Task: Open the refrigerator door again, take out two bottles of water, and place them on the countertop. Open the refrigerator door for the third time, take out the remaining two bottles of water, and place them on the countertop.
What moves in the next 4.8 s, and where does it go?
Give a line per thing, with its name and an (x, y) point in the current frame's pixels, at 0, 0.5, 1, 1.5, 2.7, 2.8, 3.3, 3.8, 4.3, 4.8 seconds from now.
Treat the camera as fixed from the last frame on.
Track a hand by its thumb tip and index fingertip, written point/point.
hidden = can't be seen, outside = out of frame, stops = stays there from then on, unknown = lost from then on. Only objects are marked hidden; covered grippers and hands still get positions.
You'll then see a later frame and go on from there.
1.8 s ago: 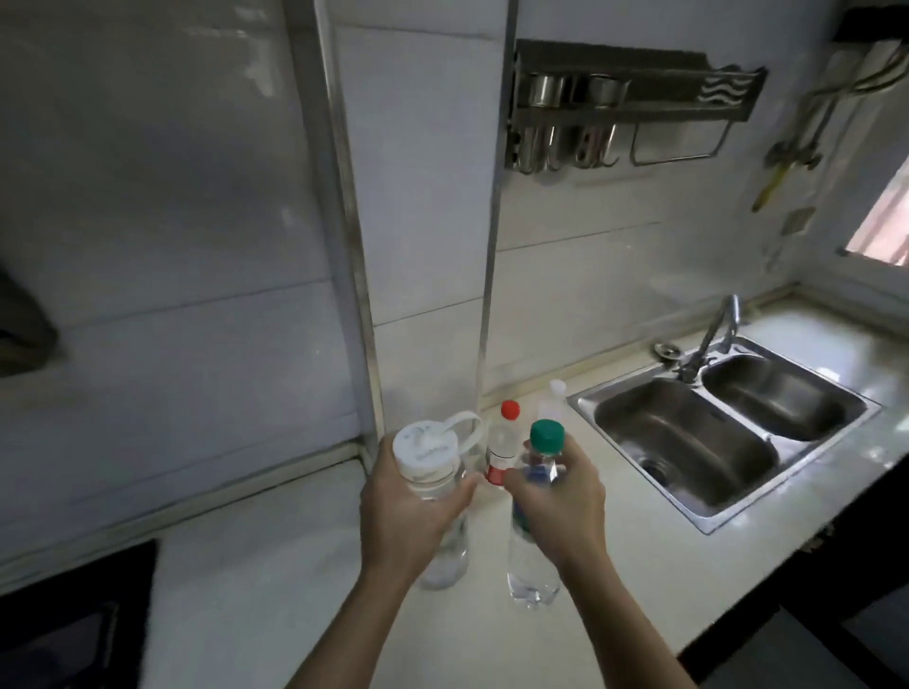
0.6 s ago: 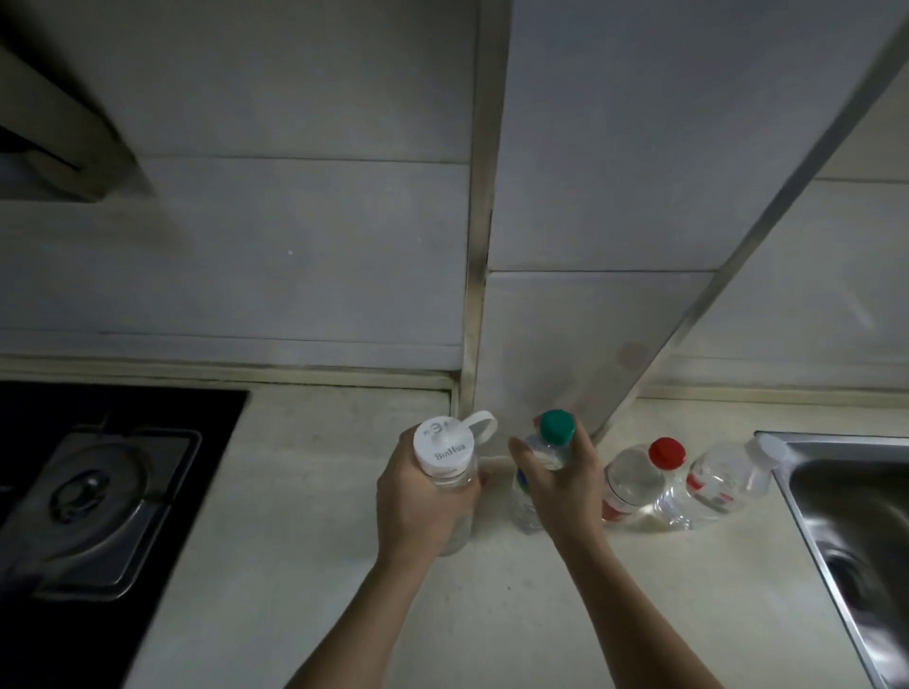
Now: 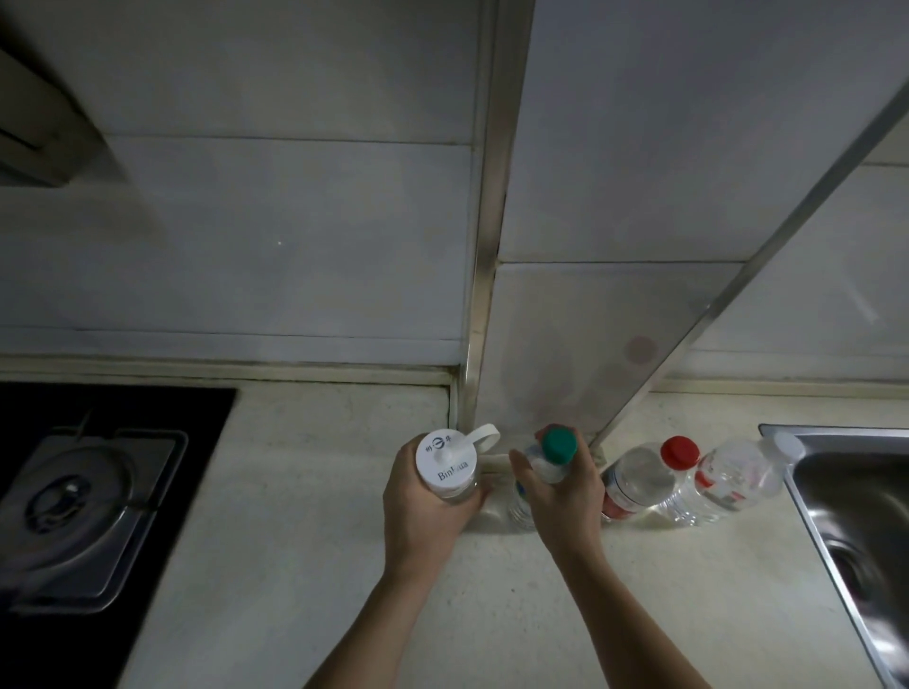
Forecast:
clear bottle with white loop lid: (450, 486) (444, 494) (432, 514) (432, 514) (432, 514) hidden hidden hidden hidden hidden
green-capped water bottle: (540, 476) (543, 491) (541, 512) (541, 512) hidden hidden hidden hidden hidden hidden
left hand: (489, 496)/(442, 443) (489, 513)/(441, 451) (446, 463)/(403, 412) outside unknown
right hand: (507, 460)/(534, 442) (507, 486)/(543, 459) (521, 480)/(595, 412) unknown

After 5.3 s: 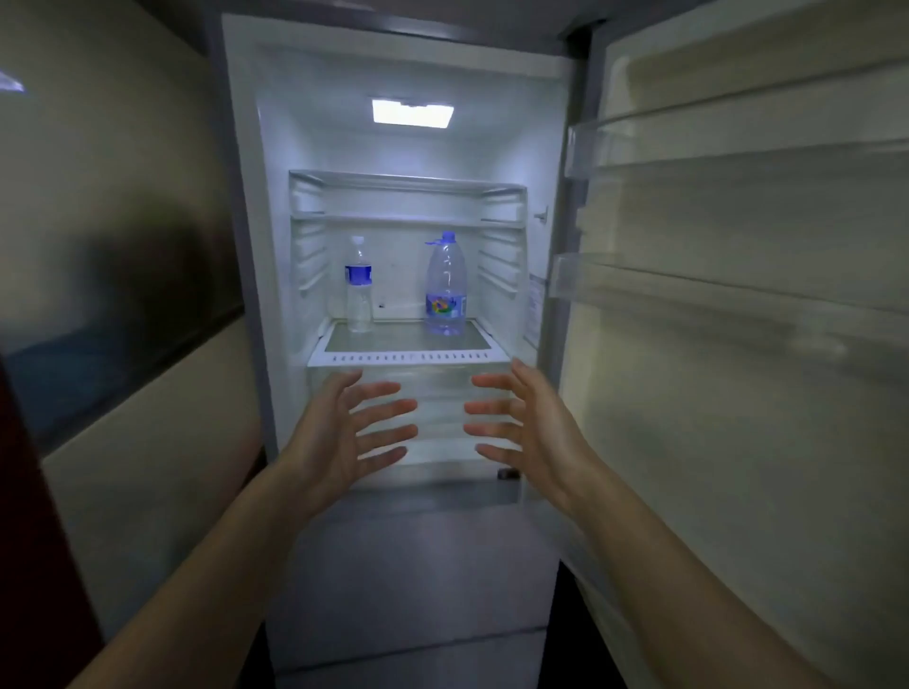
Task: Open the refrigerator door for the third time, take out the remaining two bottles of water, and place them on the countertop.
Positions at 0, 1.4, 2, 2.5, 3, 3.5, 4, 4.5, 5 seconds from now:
small white-capped bottle with blue label: (359, 286) (359, 286) (361, 292) (363, 290) (363, 290) (359, 309) (374, 333) (403, 389) (597, 513)
large bottle with blue cap and handle: (446, 287) (446, 287) (443, 295) (443, 292) (438, 297) (444, 314) (436, 348) (498, 422) (745, 637)
left hand: (360, 373)/(395, 391) (378, 287)/(336, 264) (376, 263)/(353, 258) (377, 264)/(357, 262) (377, 264)/(358, 260) (374, 272)/(353, 267) (398, 292)/(374, 284) (438, 343)/(408, 335) (674, 467)/(622, 426)
right hand: (513, 363)/(473, 387) (422, 262)/(459, 250) (419, 251)/(443, 264) (428, 253)/(447, 258) (422, 253)/(445, 251) (431, 262)/(455, 262) (421, 283)/(443, 279) (474, 333)/(508, 328) (720, 481)/(773, 472)

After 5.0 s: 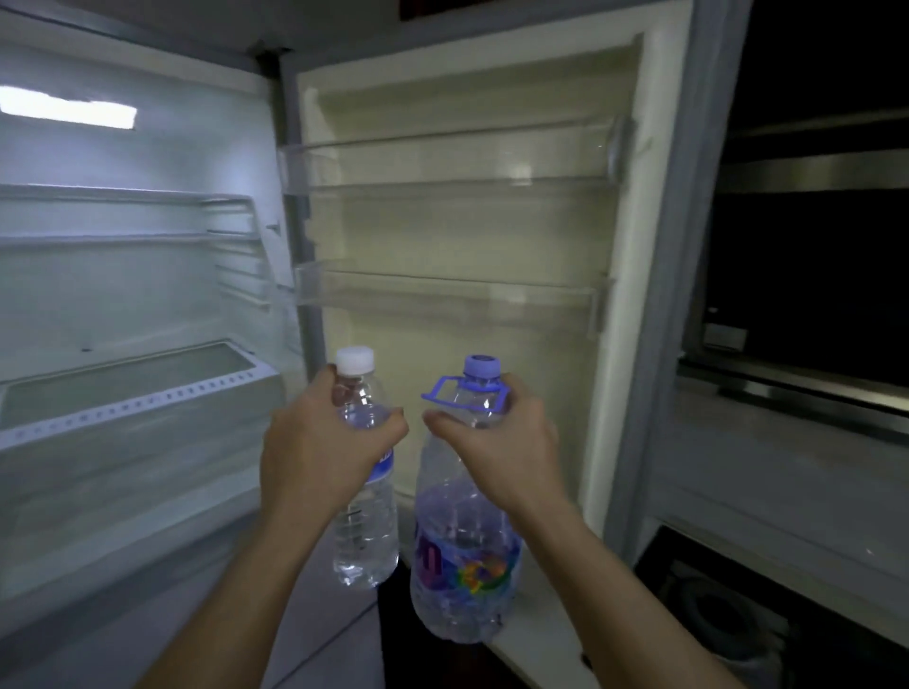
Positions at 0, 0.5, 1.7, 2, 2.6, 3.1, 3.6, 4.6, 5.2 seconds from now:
small white-capped bottle with blue label: (362, 472) (591, 468) hidden hidden hidden outside outside outside outside
large bottle with blue cap and handle: (469, 507) (693, 543) hidden hidden hidden hidden outside outside outside
left hand: (403, 415)/(365, 398) (650, 435)/(603, 404) unknown
right hand: (430, 413)/(460, 396) (657, 439)/(685, 428) unknown

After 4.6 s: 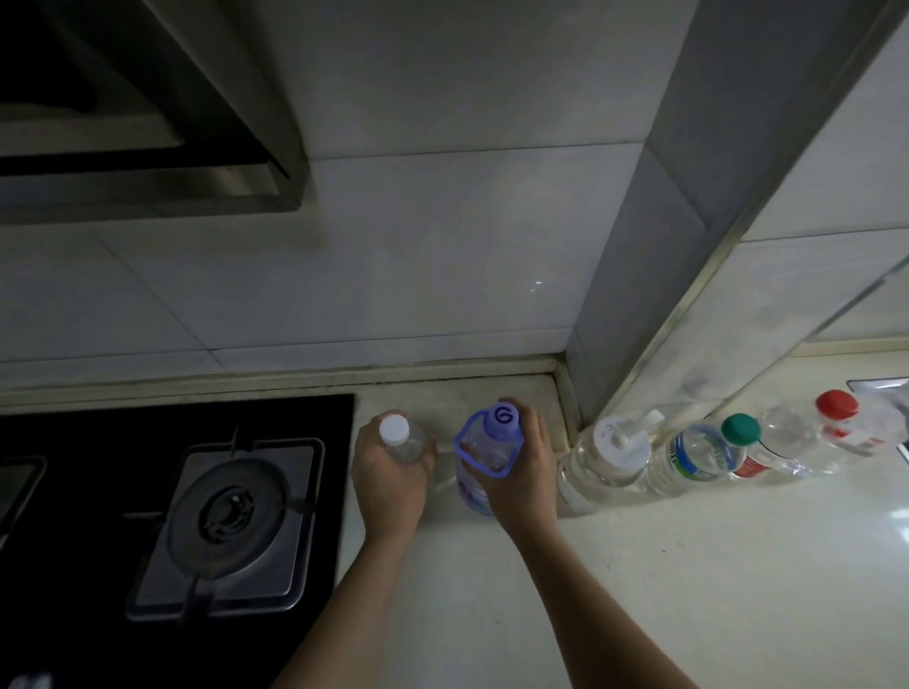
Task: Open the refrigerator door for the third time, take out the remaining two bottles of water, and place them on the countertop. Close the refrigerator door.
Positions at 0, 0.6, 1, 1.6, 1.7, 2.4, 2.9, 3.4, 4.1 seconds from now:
small white-capped bottle with blue label: (405, 455) (394, 481) (394, 481) (394, 481) (394, 481) hidden hidden hidden hidden
large bottle with blue cap and handle: (490, 462) (496, 492) (496, 492) (496, 492) (496, 492) hidden hidden hidden hidden
left hand: (432, 445)/(405, 421) (441, 414)/(393, 377) (426, 247)/(413, 228) outside outside unknown
right hand: (458, 452)/(492, 413) (454, 467)/(529, 375) (545, 206)/(589, 156) outside outside unknown

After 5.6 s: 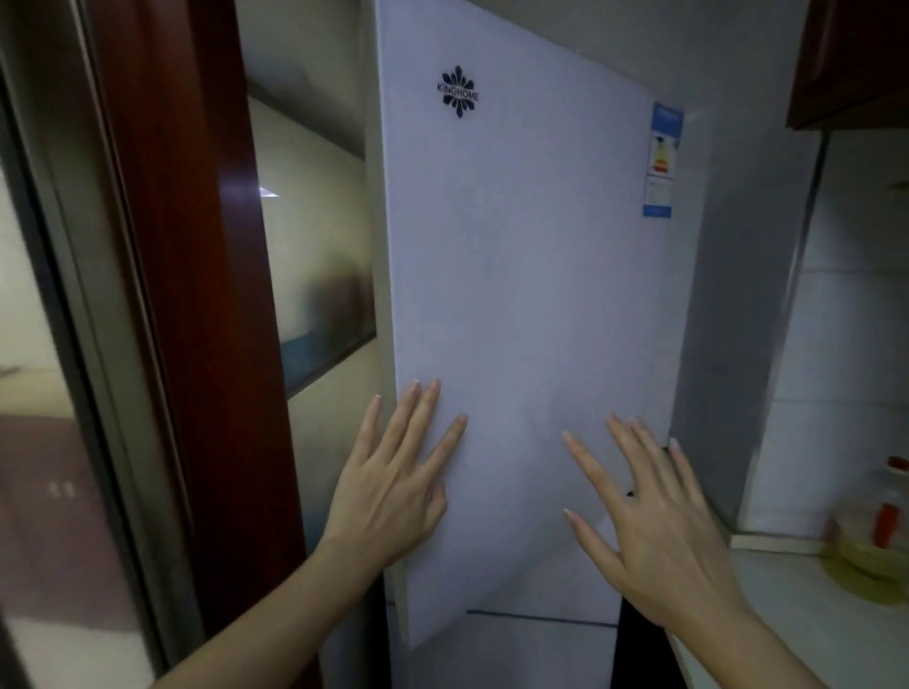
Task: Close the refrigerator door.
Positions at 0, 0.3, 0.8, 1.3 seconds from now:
upper refrigerator door: (533, 320) (503, 309) (497, 295) (505, 292)
left hand: (434, 486)/(451, 417) (416, 449)/(424, 390) (421, 403)/(414, 352) (432, 383)/(420, 352)
right hand: (575, 512)/(580, 436) (553, 461)/(562, 408) (523, 413)/(538, 379) (532, 411)/(547, 377)

